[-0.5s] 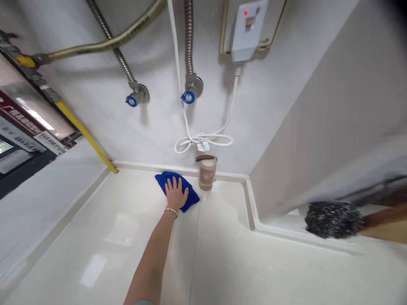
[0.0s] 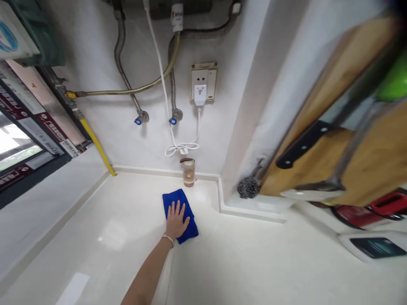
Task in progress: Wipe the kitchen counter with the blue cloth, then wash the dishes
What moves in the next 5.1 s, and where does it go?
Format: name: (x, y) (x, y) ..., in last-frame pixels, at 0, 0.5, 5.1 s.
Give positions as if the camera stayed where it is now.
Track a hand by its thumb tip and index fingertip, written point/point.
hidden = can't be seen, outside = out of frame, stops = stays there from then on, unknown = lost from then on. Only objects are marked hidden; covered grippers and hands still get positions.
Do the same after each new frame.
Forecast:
blue cloth: (180, 216) (247, 287) hidden
left hand: (187, 217)/(185, 204) (264, 304)/(255, 268) unknown

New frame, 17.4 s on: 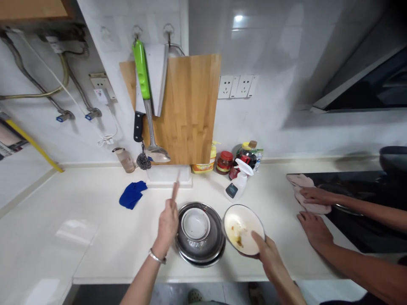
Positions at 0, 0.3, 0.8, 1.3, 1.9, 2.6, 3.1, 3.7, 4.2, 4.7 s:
bunch of wooden chopsticks: (173, 203) (156, 248) (166, 253) (167, 243) (112, 297) outside outside hidden hidden hidden
white bowl with food stains: (244, 230) (200, 219) (196, 224) (194, 226) (149, 250) (60, 282) (66, 271) (20, 302) stops
patterned ceramic bowl: (195, 226) (195, 226) (195, 226) (192, 238) (139, 270) outside (41, 304) outside stops
stacked steel dishes: (200, 238) (200, 238) (200, 242) (199, 243) (152, 261) (65, 299) (65, 287) stops
left hand: (177, 209)/(178, 208) (164, 229)/(166, 233) (174, 227)/(177, 238) (175, 227)/(176, 232) (117, 280)/(119, 272) outside outside unknown
right hand: (249, 231)/(246, 229) (206, 222)/(206, 220) (210, 215)/(215, 218) (203, 217)/(213, 212) (149, 236)/(163, 225) (58, 272)/(77, 255) (48, 270)/(66, 256) outside unknown

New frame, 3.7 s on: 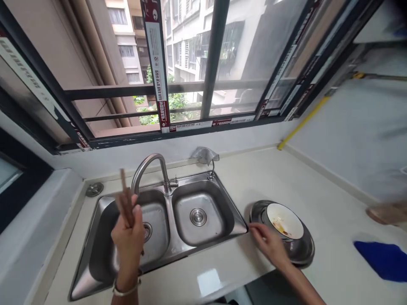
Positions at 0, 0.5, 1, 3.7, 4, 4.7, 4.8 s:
bunch of wooden chopsticks: (128, 213) (126, 195) (155, 188) (200, 218) (194, 216) (179, 232) (184, 231)
round metal sink strainer: (198, 217) (198, 217) (199, 216) (198, 167) (198, 167) (196, 169) (196, 171)
curved steel faucet spout: (148, 160) (148, 160) (164, 156) (177, 164) stops
left hand: (140, 206)/(139, 203) (139, 190)/(131, 197) (169, 187)/(156, 205) (205, 214)/(203, 214) (200, 202)/(199, 207) (182, 226)/(182, 227) (189, 222)/(187, 222)

